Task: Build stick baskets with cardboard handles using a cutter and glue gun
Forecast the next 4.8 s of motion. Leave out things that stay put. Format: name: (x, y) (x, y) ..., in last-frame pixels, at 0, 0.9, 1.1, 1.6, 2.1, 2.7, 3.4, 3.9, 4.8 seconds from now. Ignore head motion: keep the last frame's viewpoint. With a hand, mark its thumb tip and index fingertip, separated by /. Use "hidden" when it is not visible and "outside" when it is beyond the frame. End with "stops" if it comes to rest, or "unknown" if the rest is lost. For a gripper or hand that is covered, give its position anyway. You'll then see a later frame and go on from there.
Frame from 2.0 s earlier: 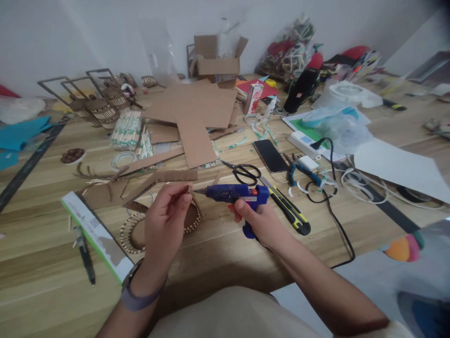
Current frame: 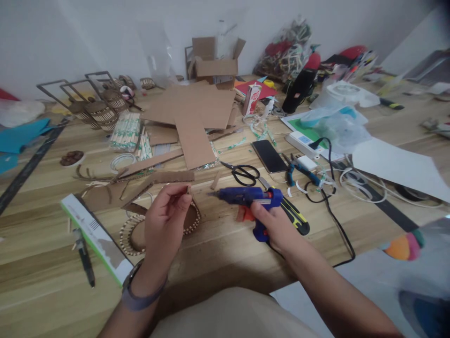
blue hot glue gun: (252, 198) (218, 198) stops
stick basket with cardboard handle: (188, 213) (185, 215) (181, 220) (182, 218) (185, 217) (185, 218) (186, 218) (187, 217) (189, 212)
left hand: (191, 192)/(188, 188) (191, 192)/(193, 190) (190, 193)/(192, 189) (190, 194)/(192, 190) (191, 196)/(193, 191) (191, 196)/(193, 190) (192, 198)/(194, 193) (192, 197)/(194, 192) (188, 188)/(198, 189)
right hand: (247, 198)/(240, 212) (189, 184)/(181, 174) (185, 176)/(184, 182) (203, 191)/(197, 192) (200, 195)/(196, 195) (199, 197)/(192, 195) (195, 198)/(196, 195) (198, 198)/(194, 199) (197, 191)/(195, 191)

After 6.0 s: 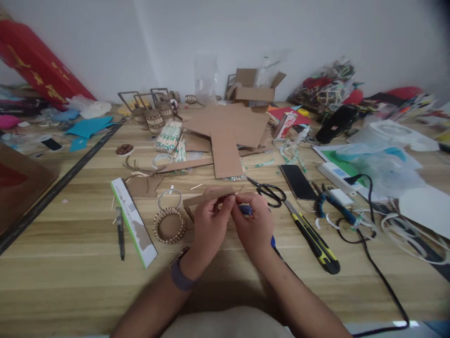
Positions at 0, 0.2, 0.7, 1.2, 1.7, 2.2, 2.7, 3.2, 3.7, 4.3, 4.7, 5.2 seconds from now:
stick basket with cardboard handle: (211, 202) (211, 201) (213, 222) (214, 223) (214, 221) (214, 221) (214, 221) (213, 221) (211, 220) (208, 216) (209, 215) (210, 210)
left hand: (234, 195)/(236, 196) (233, 195)/(236, 194) (221, 207)/(226, 204) (226, 212)/(231, 209) (225, 210)/(229, 212) (224, 210)/(229, 210) (225, 210)/(230, 210) (224, 210)/(228, 209) (220, 210)/(219, 205) (199, 203)/(197, 203) (185, 188)/(187, 178) (187, 195)/(187, 185)
right hand: (233, 196)/(231, 202) (233, 197)/(230, 202) (229, 212)/(225, 208) (226, 216)/(218, 217) (225, 215)/(217, 217) (225, 213)/(215, 215) (225, 210)/(213, 214) (223, 213)/(215, 214) (222, 217)/(219, 221) (223, 215)/(221, 220) (226, 209)/(226, 208) (229, 193)/(227, 195)

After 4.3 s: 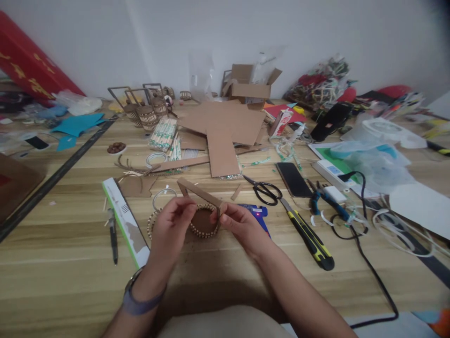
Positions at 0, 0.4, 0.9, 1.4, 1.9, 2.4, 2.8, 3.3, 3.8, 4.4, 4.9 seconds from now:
stick basket with cardboard handle: (204, 217) (205, 216) (206, 211) (206, 210) (206, 209) (206, 209) (206, 207) stops
round stick basket without handle: (153, 225) (153, 225) (153, 225) (161, 230) (184, 248) (201, 249) (203, 239) (209, 210) stops
left hand: (194, 204)/(193, 204) (179, 189)/(181, 178) (182, 196)/(182, 185) (165, 229)/(165, 226) (197, 256)/(196, 264) (180, 225)/(178, 214) (187, 195)/(187, 179) (186, 200)/(183, 182) (181, 205)/(176, 187) (193, 196)/(193, 179) (193, 192)/(200, 182)
right hand: (220, 216)/(217, 221) (222, 210)/(222, 209) (225, 193)/(223, 194) (228, 196)/(225, 196) (228, 229)/(223, 231) (201, 272)/(204, 265) (214, 254)/(209, 257) (268, 236)/(263, 228) (268, 244)/(265, 239) (215, 227)/(208, 214) (218, 219)/(213, 220)

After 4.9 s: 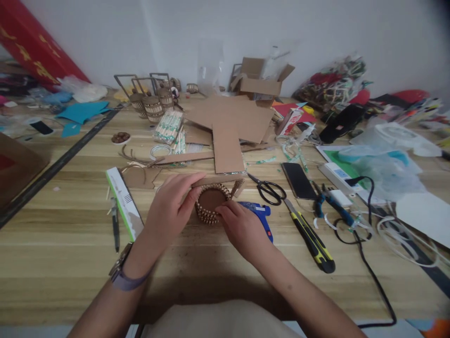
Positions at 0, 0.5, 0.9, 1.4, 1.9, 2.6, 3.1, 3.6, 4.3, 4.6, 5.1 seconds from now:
blue hot glue gun: (259, 212) (259, 212) (259, 212) (259, 212) (259, 212) (258, 211) (290, 219) (274, 238) (255, 232) (257, 227) (258, 238)
stick basket with cardboard handle: (213, 201) (212, 202) (212, 201) (204, 199) (191, 177) stops
round stick basket without handle: (212, 204) (212, 203) (212, 203) (228, 230) (223, 230) (225, 229) (222, 221) (216, 212) stops
left hand: (199, 186)/(207, 176) (198, 187)/(207, 176) (196, 192)/(194, 169) (192, 183)/(192, 185) (174, 199)/(166, 184) (212, 245)/(218, 245) (220, 240)/(217, 240) (222, 227)/(218, 217) (227, 219)/(222, 219) (227, 221)/(223, 221) (226, 219)/(221, 214)
right hand: (221, 215)/(216, 215) (221, 213)/(215, 212) (221, 213)/(216, 213) (245, 244)/(239, 247) (241, 238)/(231, 240) (262, 224)/(264, 222) (274, 231)/(272, 228) (260, 251)/(257, 250) (237, 231)/(240, 230) (235, 228)/(238, 224) (238, 235)/(242, 232)

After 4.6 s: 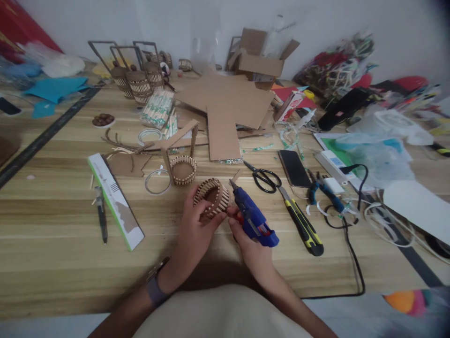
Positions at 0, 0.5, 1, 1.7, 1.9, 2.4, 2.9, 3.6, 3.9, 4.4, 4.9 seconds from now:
blue hot glue gun: (252, 217) (253, 229) (264, 230) (260, 230) (260, 229) (277, 226) (262, 207) (261, 207) (260, 207) (261, 207) (254, 202)
round stick basket without handle: (212, 199) (211, 199) (208, 194) (209, 195) (208, 194) (207, 194) (211, 197) (212, 200) (212, 200) (212, 202) (222, 201)
left hand: (221, 210)/(216, 210) (220, 209)/(215, 203) (216, 211)/(209, 210) (216, 213)/(210, 212) (215, 212)/(209, 212) (214, 211)/(209, 209) (218, 215)/(215, 213) (220, 219)/(217, 222) (220, 220)/(219, 223) (219, 222)/(217, 223) (215, 224)/(211, 200)
right hand: (229, 217)/(232, 213) (232, 224)/(236, 221) (253, 240)/(248, 246) (250, 239)/(247, 244) (250, 239)/(246, 245) (253, 229)/(256, 232) (228, 216)/(239, 208) (228, 214)/(239, 207) (228, 215)/(240, 207) (230, 215)/(240, 207) (241, 204)/(244, 202)

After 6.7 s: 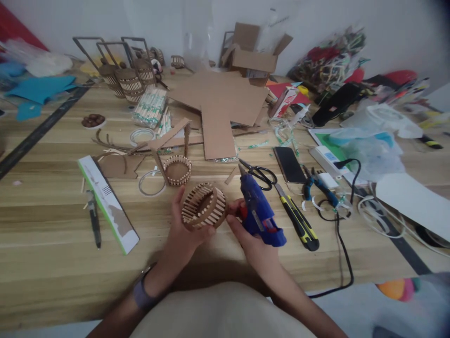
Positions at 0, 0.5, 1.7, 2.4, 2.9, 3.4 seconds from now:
blue hot glue gun: (258, 208) (254, 212) (253, 200) (249, 227) stops
round stick basket without handle: (204, 207) (204, 207) (199, 205) (190, 198) stops
left hand: (213, 226)/(185, 186) (218, 232)/(184, 185) (214, 227)/(186, 186) (207, 214)/(177, 184) stops
right hand: (228, 214)/(238, 208) (231, 212)/(236, 208) (233, 205)/(237, 204) (231, 230)/(232, 233) (232, 229)/(236, 235) (233, 230)/(238, 238)

